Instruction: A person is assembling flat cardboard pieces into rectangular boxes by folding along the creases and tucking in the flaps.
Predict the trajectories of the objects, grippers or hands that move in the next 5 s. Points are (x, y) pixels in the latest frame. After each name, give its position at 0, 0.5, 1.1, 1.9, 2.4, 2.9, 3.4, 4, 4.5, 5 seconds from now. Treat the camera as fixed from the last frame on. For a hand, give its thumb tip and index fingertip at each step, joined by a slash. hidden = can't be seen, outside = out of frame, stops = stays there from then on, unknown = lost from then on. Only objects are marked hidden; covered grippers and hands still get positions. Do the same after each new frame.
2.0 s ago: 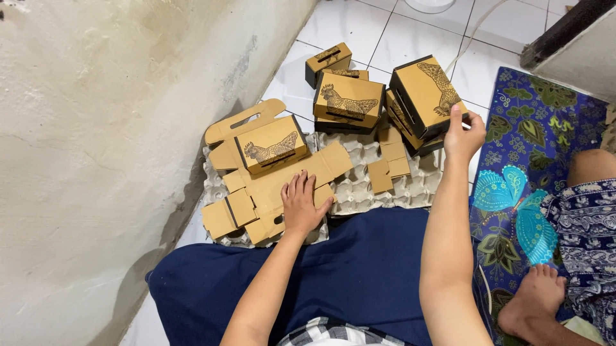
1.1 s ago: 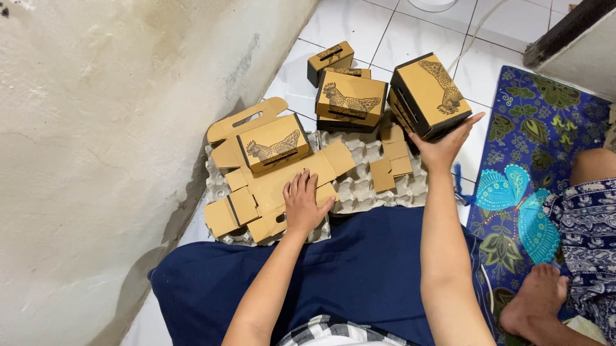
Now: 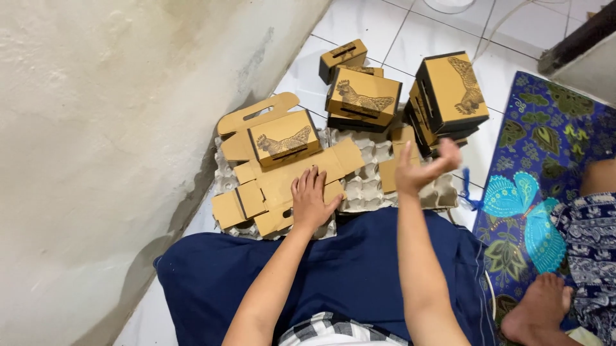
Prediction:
cardboard box with rooster print: (285, 139) (285, 134) (293, 139) (372, 70) (369, 75) (366, 80) stops
flat die-cut cardboard box blank: (287, 179) (287, 179) (287, 179) (287, 179) (287, 179) (277, 166) (271, 174) (267, 180) (266, 180) (271, 174)
left hand: (342, 196)/(325, 173) (282, 167)/(252, 152) (277, 180)/(263, 164) (278, 177)/(269, 169) (278, 177)/(269, 170) (300, 221)/(299, 189) (286, 217)/(284, 209) (283, 235)/(283, 204) (278, 221)/(280, 203) (282, 193)/(280, 179)
right hand: (409, 139)/(446, 137) (303, 132)/(321, 128) (307, 143)/(326, 136) (391, 75)/(409, 90) (387, 94)/(409, 98) (352, 158)/(363, 146) (350, 176)/(357, 163) (333, 224)/(320, 195) (328, 207)/(323, 195) (316, 179)/(329, 185)

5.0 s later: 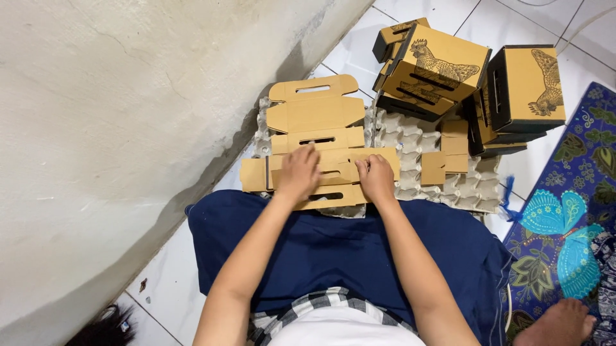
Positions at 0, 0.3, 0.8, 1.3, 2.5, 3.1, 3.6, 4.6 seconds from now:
left hand: (319, 169)/(319, 154) (337, 173)/(324, 149) (323, 179)/(311, 150) (291, 156)/(279, 134) (319, 173)/(318, 153) (320, 194)/(294, 146) (293, 185)/(291, 179) (288, 148)/(272, 141)
right hand: (355, 162)/(366, 170) (335, 164)/(346, 144) (319, 166)/(336, 141) (321, 166)/(335, 143) (330, 165)/(337, 145) (328, 177)/(367, 142) (354, 175)/(361, 171) (349, 146)/(371, 138)

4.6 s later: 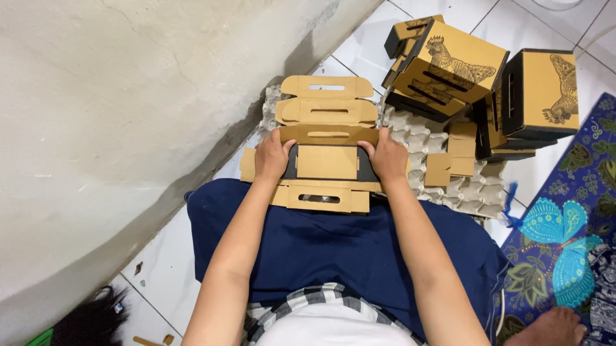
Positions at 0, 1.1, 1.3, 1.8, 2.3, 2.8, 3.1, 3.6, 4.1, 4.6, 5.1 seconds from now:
left hand: (296, 142)/(279, 133) (284, 132)/(282, 132) (284, 129)/(293, 130) (295, 139)/(273, 128) (306, 142)/(298, 119) (326, 155)/(325, 132) (331, 158)/(322, 132) (299, 148)/(283, 129) (348, 165)/(342, 141) (303, 150)/(291, 128) (334, 159)/(331, 139)
right hand: (357, 143)/(381, 136) (360, 143)/(382, 136) (359, 142)/(382, 136) (360, 143)/(382, 138) (360, 144)/(380, 137) (307, 163)/(320, 131) (306, 167)/(328, 133) (346, 156)/(370, 136) (351, 155)/(369, 135) stops

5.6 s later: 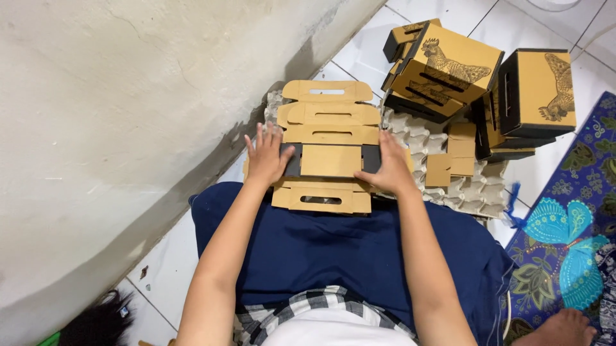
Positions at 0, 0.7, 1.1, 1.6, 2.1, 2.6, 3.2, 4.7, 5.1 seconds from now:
flat die-cut cardboard box blank: (331, 148) (334, 146) (335, 154) (334, 154) (334, 163) (337, 170) stops
left hand: (294, 147)/(280, 130) (276, 167)/(288, 157) (289, 179)/(296, 160) (331, 177)/(323, 156) (317, 172)/(314, 157) (293, 131)/(296, 125) (348, 164)/(342, 140) (363, 159)/(356, 136) (333, 152)/(326, 135)
right hand: (353, 176)/(381, 131) (401, 168)/(395, 166) (410, 186)/(396, 164) (377, 117)/(394, 102) (380, 143)/(379, 135) (389, 153)/(380, 152) (375, 152)/(368, 146) (347, 157)/(349, 137) (347, 155)/(347, 137)

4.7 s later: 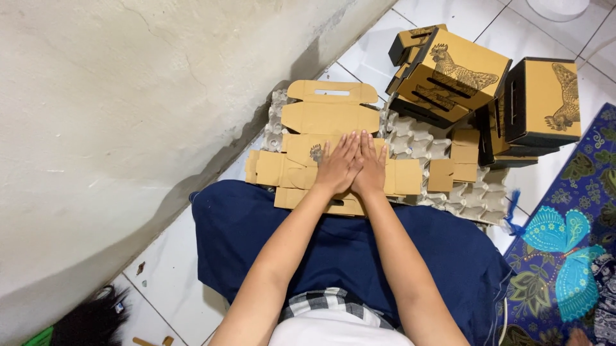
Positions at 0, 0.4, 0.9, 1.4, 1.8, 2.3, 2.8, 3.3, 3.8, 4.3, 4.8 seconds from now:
flat die-cut cardboard box blank: (333, 167) (336, 168) (337, 167) (335, 167) (335, 168) (333, 168) (336, 176) (343, 166) (352, 168) (345, 176) (345, 185)
left hand: (366, 159)/(360, 137) (336, 152)/(329, 134) (340, 154)/(331, 134) (333, 151)/(326, 134) (334, 152)/(307, 131) (324, 179)/(303, 135) (312, 181)/(308, 136) (318, 136)/(312, 119) (318, 142)/(316, 118) (303, 141)/(295, 110) (322, 146)/(328, 131)
right hand: (350, 157)/(352, 137) (349, 155)/(350, 137) (351, 155)/(351, 137) (350, 155)/(350, 137) (350, 154)/(351, 137) (344, 157)/(355, 136) (363, 185)/(367, 139) (372, 144)/(383, 122) (389, 126)/(408, 106) (379, 122)/(389, 115) (360, 142)/(363, 123)

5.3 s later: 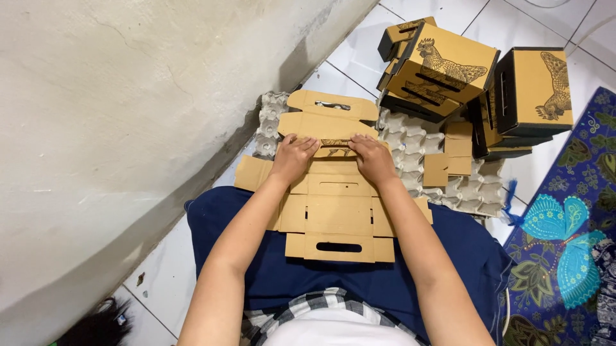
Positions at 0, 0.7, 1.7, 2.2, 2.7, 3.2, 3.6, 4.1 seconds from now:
flat die-cut cardboard box blank: (339, 192) (334, 193) (339, 197) (338, 194) (334, 196) (334, 193) (339, 196) (322, 154)
left hand: (311, 152)/(320, 145) (324, 151)/(335, 144) (352, 156)/(354, 144) (325, 152)/(321, 136) (319, 152)/(312, 133) (325, 158)/(311, 133) (311, 160)/(311, 142) (264, 123)/(263, 119)
right hand: (357, 151)/(349, 146) (341, 157)/(336, 143) (352, 157)/(358, 147) (356, 157)/(364, 147) (310, 165)/(325, 138) (336, 160)/(354, 139) (354, 163)/(369, 140) (390, 174)/(421, 139)

